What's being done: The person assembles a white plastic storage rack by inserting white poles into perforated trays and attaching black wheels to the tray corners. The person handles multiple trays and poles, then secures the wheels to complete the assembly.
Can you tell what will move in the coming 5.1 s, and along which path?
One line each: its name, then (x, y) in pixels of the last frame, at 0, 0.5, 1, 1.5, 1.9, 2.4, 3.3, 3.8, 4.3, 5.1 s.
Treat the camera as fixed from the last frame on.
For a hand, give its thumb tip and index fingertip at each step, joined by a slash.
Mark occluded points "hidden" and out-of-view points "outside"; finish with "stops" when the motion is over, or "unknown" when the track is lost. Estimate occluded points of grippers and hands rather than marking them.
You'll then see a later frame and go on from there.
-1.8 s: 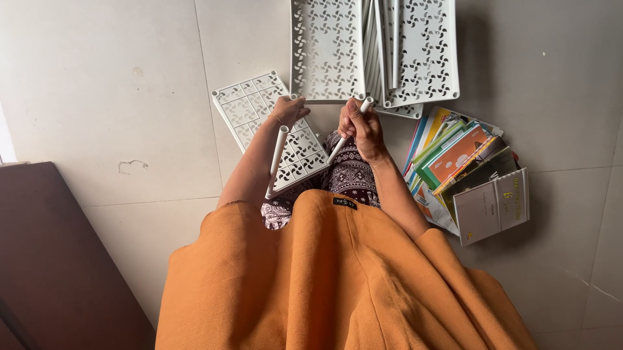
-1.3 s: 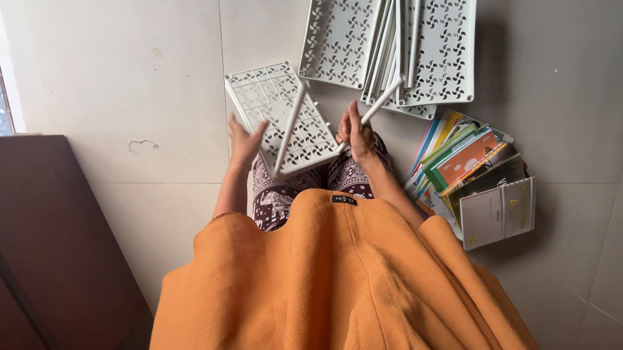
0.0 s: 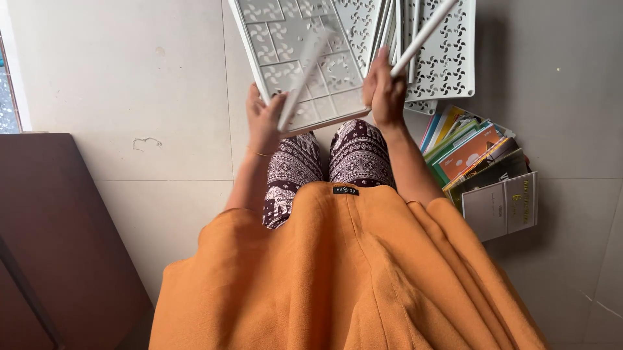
white perforated plastic tray: (300, 53) (278, 36) (301, 35) (324, 50) (322, 54) (327, 51) (307, 55) (326, 59) (328, 61) (346, 57)
white plastic pole: (303, 80) (363, 52) (385, 39) (412, 19) (418, 22) (424, 16) stops
white plastic pole: (422, 39) hidden (385, 86) (426, 1) (429, 22) (439, 22) stops
small white plastic hooks: hidden hidden hidden hidden hidden hidden (273, 86) (295, 97) (304, 102) (355, 107)
left hand: (285, 93)/(275, 81) (297, 77)/(279, 78) (320, 91)/(302, 91) (318, 92)/(306, 84) (305, 95)/(303, 86) (305, 97)/(309, 90) (296, 75)/(297, 76) (316, 81)/(318, 84) (328, 91)/(322, 92) (317, 94)/(331, 91)
right hand: (390, 55)/(376, 87) (378, 83)/(336, 76) (339, 90)/(338, 111) (384, 62)/(379, 81) (417, 63)/(423, 69) (376, 74)/(371, 67) (350, 93)/(345, 88) (324, 115)/(335, 84) (335, 119)/(347, 98) (346, 115)/(346, 102)

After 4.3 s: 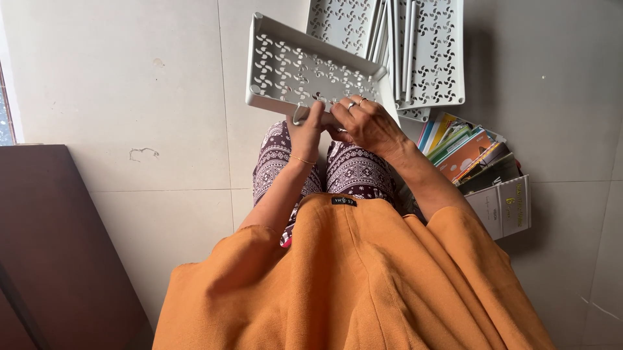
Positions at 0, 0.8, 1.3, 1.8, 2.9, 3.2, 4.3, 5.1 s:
white perforated plastic tray: (321, 76) (338, 71) (352, 79) (348, 89) (359, 76) (349, 87) (281, 91) (304, 99)
white perforated plastic tray: (429, 51) (429, 51) (429, 51) (429, 51) (429, 51) (429, 51) (429, 51) (442, 51)
white perforated plastic tray: (414, 114) (414, 114) (414, 114) (414, 114) (414, 114) (414, 114) (414, 114) (429, 109)
small white plastic hooks: (299, 115) (347, 118) (335, 106) hidden (362, 84) (378, 77) (443, 54) (443, 54)
left hand: (321, 104)/(316, 105) (311, 107)/(324, 104) (308, 101)/(309, 98) (316, 107)/(320, 108) (312, 113)/(310, 111) (307, 126)/(303, 126) (252, 139)/(252, 135) (267, 139)/(270, 133)
right hand: (329, 131)/(340, 110) (339, 127)/(339, 114) (329, 112)/(337, 101) (316, 145)/(334, 118) (361, 80)/(363, 96) (376, 77)/(375, 84) (365, 116)/(363, 109) (382, 108)/(384, 110)

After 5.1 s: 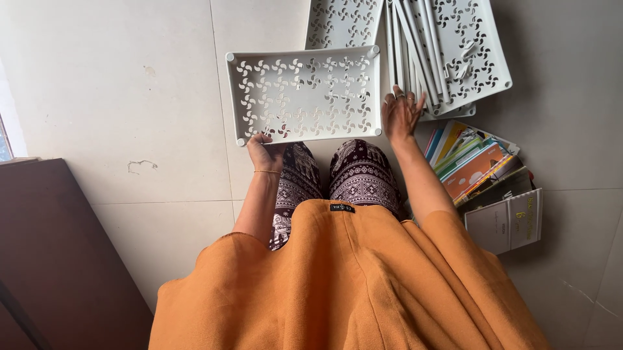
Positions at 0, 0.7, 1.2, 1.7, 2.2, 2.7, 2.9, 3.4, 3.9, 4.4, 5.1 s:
white perforated plastic tray: (344, 21) (346, 22) (318, 23) (316, 22) (315, 18) (315, 18) (315, 18) (315, 18) (315, 18) (315, 18) (309, 22)
white perforated plastic tray: (305, 95) (253, 99) (277, 113) (282, 109) (306, 104) (320, 94) (328, 98) (325, 88) (326, 88) (285, 94) (215, 97)
left hand: (267, 138)/(269, 132) (208, 140)/(218, 128) (207, 129)/(226, 116) (216, 126)/(233, 118) (256, 119)/(261, 121) (267, 123)/(261, 116) (269, 125)/(267, 115) (275, 126)/(270, 114) (276, 124)/(270, 112) (237, 133)/(229, 125) (221, 164)/(208, 164)
right hand: (386, 102)/(389, 104) (377, 87)/(377, 86) (383, 54)/(387, 45) (358, 91)/(350, 88) (370, 93)/(372, 90) (377, 94)/(380, 83) (377, 115)/(380, 99) (381, 104)/(373, 86) (383, 106)/(378, 87) (356, 104)/(348, 92) (349, 78)/(345, 53)

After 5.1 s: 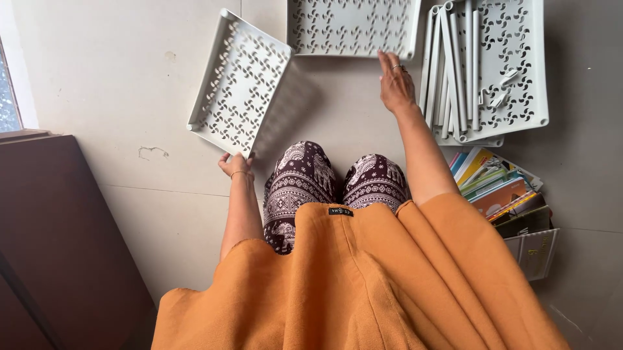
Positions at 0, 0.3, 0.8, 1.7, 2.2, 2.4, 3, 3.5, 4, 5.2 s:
white perforated plastic tray: (352, 19) (356, 35) (364, 70) (363, 72) (363, 72) (363, 72) (363, 72) (363, 76) (355, 92) (353, 92)
white perforated plastic tray: (239, 85) (234, 70) (256, 60) (261, 64) stops
white plastic pole: (468, 60) (468, 60) (468, 60) (468, 60) (474, 50) (512, 43) (478, 38) (462, 32) (457, 52) (458, 50)
white plastic pole: (476, 70) (476, 70) (476, 70) (476, 70) (476, 70) (476, 70) (476, 70) (476, 70) (476, 70) (494, 52)
left hand: (240, 153)/(227, 152) (246, 137)/(233, 139) (281, 123)/(276, 125) (314, 112)/(315, 102) (334, 123)/(334, 113) (334, 122)/(334, 113) (337, 124)/(331, 117) (338, 124)/(330, 114) (334, 129)/(333, 123) (331, 125)/(336, 122)
right hand: (383, 78)/(382, 51) (378, 87)/(379, 79) (390, 109)/(392, 109) (473, 82)/(472, 76) (469, 91)/(474, 88) (471, 71)/(480, 69) (446, 34)/(449, 33) (440, 37)/(441, 37) (430, 57)/(432, 55) (465, 88)/(470, 87)

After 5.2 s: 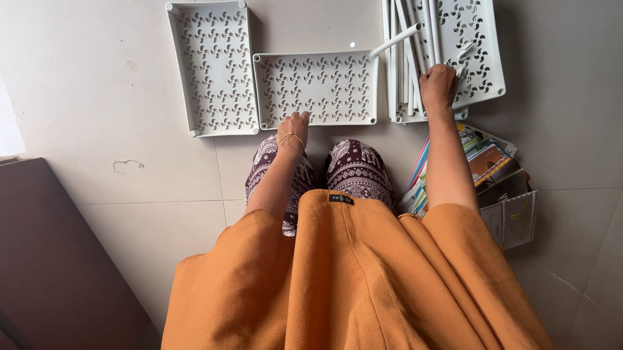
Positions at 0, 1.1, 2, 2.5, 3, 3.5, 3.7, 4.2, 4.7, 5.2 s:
white perforated plastic tray: (315, 89) (315, 82) (314, 82) (314, 80) (318, 73) (323, 70) (326, 68) (339, 59) (347, 57) (355, 63)
white plastic pole: (435, 34) (397, 118) (389, 116) (392, 109) (425, 97) stops
white plastic pole: (417, 41) (417, 41) (417, 41) (417, 41) (417, 41) (426, 49) (442, 50) (481, 43) (484, 53) (345, 66)
left hand: (298, 125)/(303, 121) (301, 119)/(305, 116) (301, 120)/(305, 116) (298, 119)/(301, 110) (292, 114)/(296, 112) (298, 115)/(300, 112) (302, 117)/(305, 108) (307, 120)/(309, 101) (296, 108)/(295, 84) (299, 101)/(293, 76)
right hand: (423, 76)/(427, 75) (379, 118)/(383, 114) (376, 117)/(378, 113) (378, 111)/(380, 108) (434, 90)/(436, 84) (434, 92)/(439, 88) (442, 96)/(449, 94) (447, 81)/(463, 80) (404, 90)/(414, 83) (320, 81)/(321, 76)

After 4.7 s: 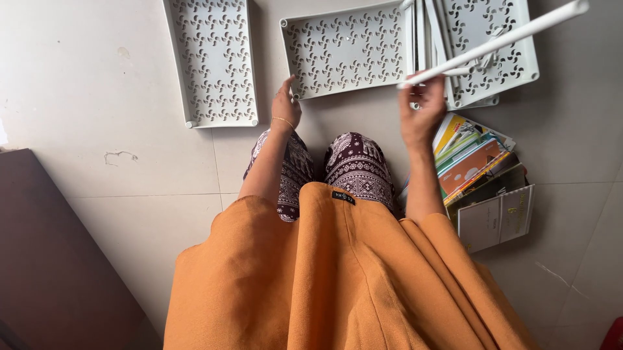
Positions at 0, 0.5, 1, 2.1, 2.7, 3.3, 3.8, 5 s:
white perforated plastic tray: (347, 50) (354, 55) (357, 72) (357, 71) (359, 70) (341, 70) (347, 75) (364, 130)
white plastic pole: (406, 4) (406, 4) (406, 4) (406, 4) (406, 4) (406, 4) (488, 33) (534, 187)
white plastic pole: (446, 73) (446, 73) (446, 73) (446, 73) (446, 73) (446, 73) (480, 132) (437, 260)
white plastic pole: (492, 46) (348, 59) (325, 34) (303, 28) (299, 27) (279, 26) (252, 45) (363, 9)
left hand: (294, 102)/(292, 77) (297, 94)/(291, 69) (295, 94)/(288, 63) (296, 93)/(290, 62) (295, 94)/(288, 61) (287, 92)/(278, 67) (288, 83)/(259, 56) (350, 168)/(346, 170)
right hand: (405, 84)/(415, 76) (319, 75)/(320, 69) (299, 42)/(301, 37) (293, 36)/(293, 30) (292, 37)/(292, 30) (367, 107)/(365, 113) (389, 91)/(382, 96) (399, 98)/(399, 93)

